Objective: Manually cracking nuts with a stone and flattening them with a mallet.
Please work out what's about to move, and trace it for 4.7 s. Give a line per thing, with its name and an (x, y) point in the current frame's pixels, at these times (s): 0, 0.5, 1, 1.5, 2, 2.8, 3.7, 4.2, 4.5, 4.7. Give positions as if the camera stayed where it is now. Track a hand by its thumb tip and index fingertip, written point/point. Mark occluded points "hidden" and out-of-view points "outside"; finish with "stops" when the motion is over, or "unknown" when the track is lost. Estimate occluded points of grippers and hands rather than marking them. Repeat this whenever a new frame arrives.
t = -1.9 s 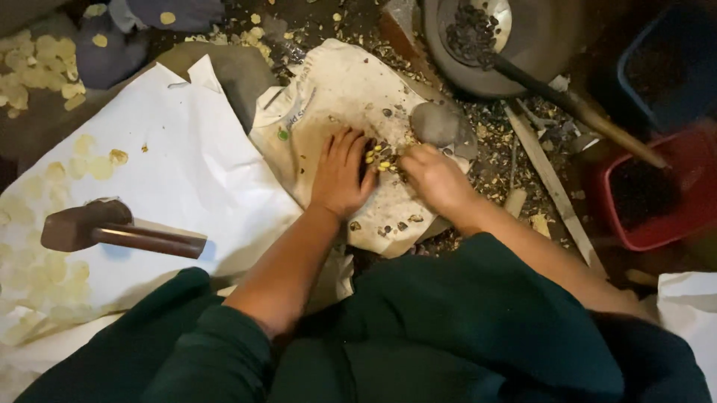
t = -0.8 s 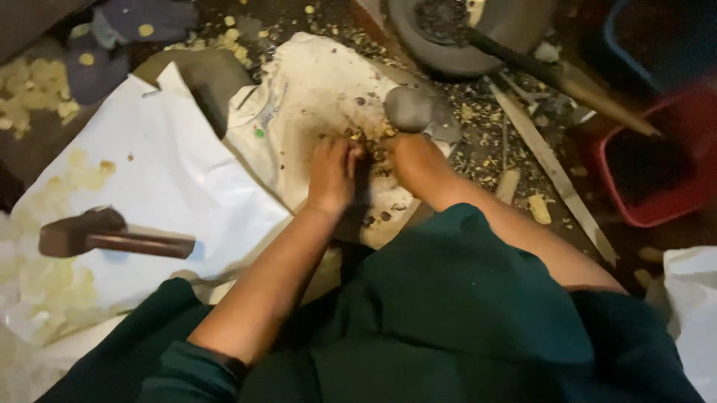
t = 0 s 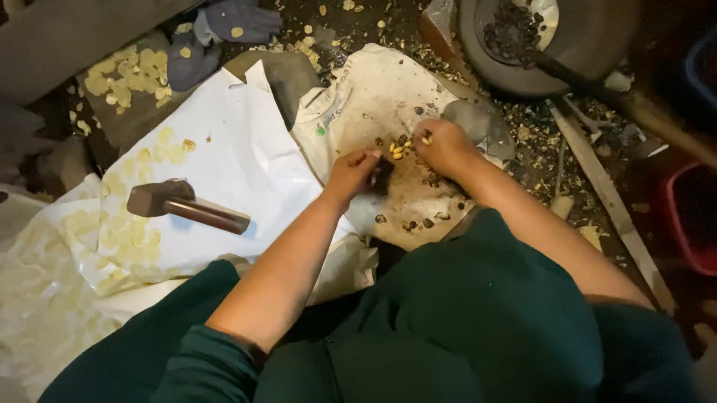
brown mallet: (179, 205) (179, 205) (179, 205) (179, 205) (179, 205) (171, 231) (58, 128) (146, 142) (124, 158) outside
handful of yellow nut kernels: (399, 149) (399, 149) (386, 154) (359, 159) (372, 168) (38, 245) hidden hidden hidden hidden
left hand: (376, 154)/(380, 162) (385, 151)/(389, 148) (378, 153)/(383, 150) (361, 140)/(367, 147) (366, 152)/(380, 150) (58, 219)/(63, 214) (181, 178)/(171, 173) (158, 189)/(152, 181) (162, 189)/(155, 185) (162, 186)/(157, 185)
right hand: (415, 145)/(414, 140) (414, 150)/(413, 143) (399, 156)/(396, 149) (406, 147)/(402, 137) (397, 157)/(394, 138) (198, 241)/(206, 212) (125, 142)/(139, 141) (182, 154)/(191, 134) (159, 155)/(167, 139) (65, 139)/(82, 145)

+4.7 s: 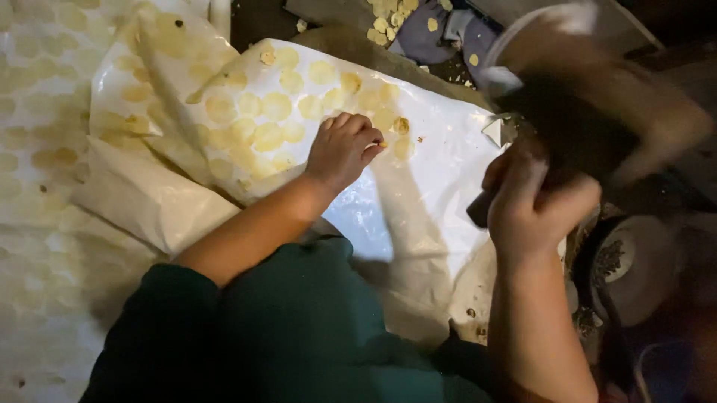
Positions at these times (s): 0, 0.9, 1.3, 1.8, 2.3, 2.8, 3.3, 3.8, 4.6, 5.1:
brown mallet: (571, 129) (425, 130) (389, 129) (472, 94) (385, 153) (392, 143) (372, 142) (369, 141) (343, 130) (368, 123)
left hand: (381, 149)/(378, 142) (358, 136)/(354, 133) (340, 141)/(338, 130) (356, 157)/(367, 137) (323, 149)/(323, 133) (332, 144)/(332, 139) (322, 147)/(317, 128) (315, 147)/(320, 133) (299, 151)/(298, 136) (331, 163)/(326, 151)
right hand: (522, 143)/(511, 153) (416, 144)/(432, 141) (391, 147)/(412, 128) (448, 113)/(461, 116) (390, 170)/(410, 148) (394, 157)/(410, 150) (376, 159)/(401, 139) (375, 162)/(395, 143) (355, 152)/(375, 138) (381, 143)/(396, 141)

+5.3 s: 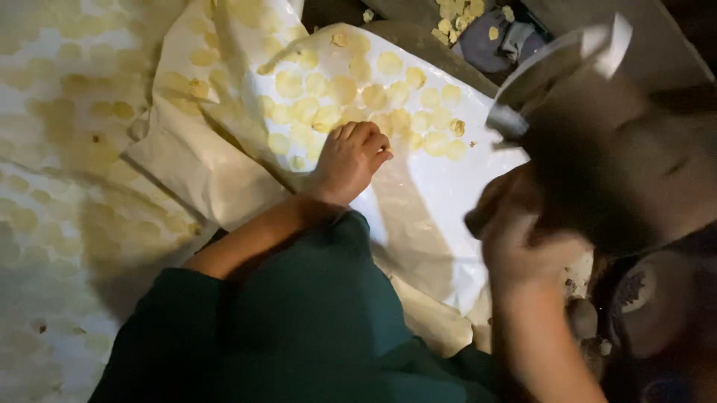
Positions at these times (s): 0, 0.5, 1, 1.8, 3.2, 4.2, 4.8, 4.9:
brown mallet: (588, 168) (437, 145) (466, 137) (417, 142) (499, 220) stops
round grey stone: (581, 318) (581, 318) (581, 318) (581, 318) (581, 318) (581, 318) outside outside
handful of nuts with dark shells and yellow kernels: hidden hidden hidden hidden (608, 350) (528, 306) (536, 315) (538, 317)
left hand: (389, 156)/(384, 147) (337, 135)/(342, 124) (374, 145)/(379, 135) (345, 138)/(341, 98) (641, 320)/outside (533, 293)/(535, 307) (532, 330)/(543, 330) (542, 336)/(547, 333)
right hand: (506, 178)/(493, 191) (418, 173)/(440, 167) (443, 163)/(456, 162) (397, 170)/(422, 162) (613, 346)/(607, 355) (584, 333)/(594, 320) (560, 365)/(586, 352) (566, 361)/(594, 353)

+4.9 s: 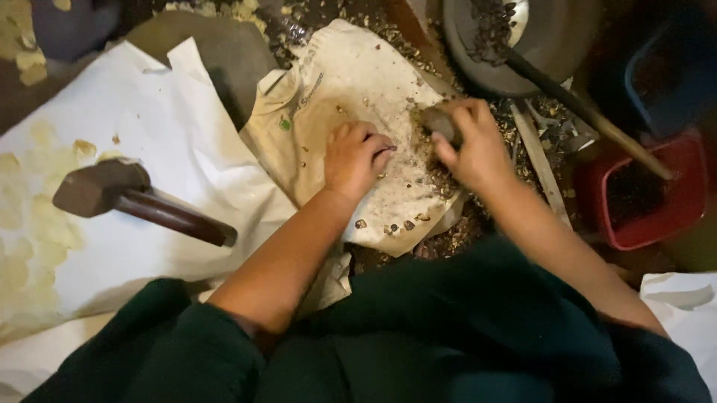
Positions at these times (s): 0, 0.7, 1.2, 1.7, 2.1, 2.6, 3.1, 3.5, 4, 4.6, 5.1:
round grey stone: (441, 124) (415, 137) (411, 140) (406, 136) (402, 153) (407, 160) (389, 125) (384, 148) (395, 134) (405, 136) (408, 132)
handful of nuts with dark shells and yellow kernels: (374, 141) (372, 148) (374, 146) (370, 138) (363, 135) (366, 146) (357, 137) (360, 145) (378, 166) stops
left hand: (386, 154)/(386, 146) (372, 157)/(377, 143) (375, 152)/(373, 143) (367, 149)/(368, 132) (364, 144)/(367, 128) (365, 142)/(361, 133) (358, 148)/(356, 126) (358, 147)/(359, 134) (353, 155)/(355, 132) (367, 148)/(365, 139) (355, 147)/(356, 135)
right hand: (431, 142)/(438, 105) (407, 146)/(420, 116) (403, 157)/(417, 127) (394, 143)/(407, 115) (402, 161)/(414, 129) (395, 176)/(403, 146) (384, 150)/(383, 114) (382, 164)/(382, 133) (386, 153)/(394, 119) (401, 158)/(405, 123) (397, 140)/(413, 114)

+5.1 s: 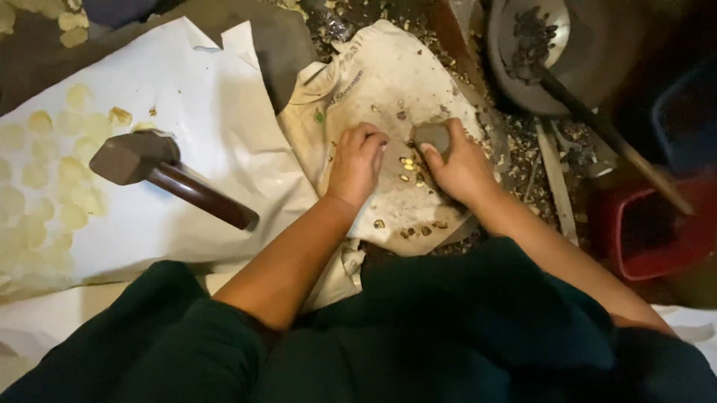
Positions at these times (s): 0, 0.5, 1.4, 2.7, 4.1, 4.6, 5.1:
round grey stone: (432, 139) (433, 148) (423, 139) (413, 132) (456, 131) (462, 131) (462, 131)
left hand: (381, 148)/(385, 136) (400, 150)/(397, 143) (392, 160)/(389, 145) (367, 152)/(377, 140) (374, 163)/(368, 126) (372, 160)/(370, 129) (370, 158)/(370, 129)
right hand: (423, 145)/(442, 121) (428, 162)/(448, 132) (416, 160)/(433, 132) (405, 143)/(425, 119) (446, 159)/(456, 114) (421, 172)/(418, 156) (424, 186)/(415, 169)

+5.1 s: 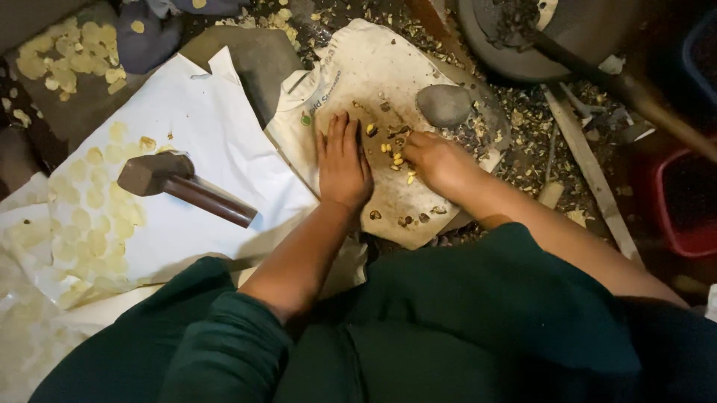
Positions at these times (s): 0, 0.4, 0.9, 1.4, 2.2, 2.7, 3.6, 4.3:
handful of nuts with dark shells and yellow kernels: (394, 156) (394, 156) (394, 156) (394, 156) (394, 156) (385, 154) (370, 151) (172, 51)
left hand: (359, 148)/(353, 119) (356, 148)/(353, 119) (368, 147)/(379, 130) (368, 129)/(369, 126) (371, 136)/(382, 137) (394, 154)/(403, 145) (361, 131)/(378, 136) outside/(186, 15)
right hand: (416, 167)/(404, 150) (418, 157)/(419, 139) (397, 149)/(390, 141) (412, 180)/(411, 165) (408, 150)/(399, 135) (422, 175)/(415, 164) (402, 132)/(402, 124) (392, 113)/(391, 86)

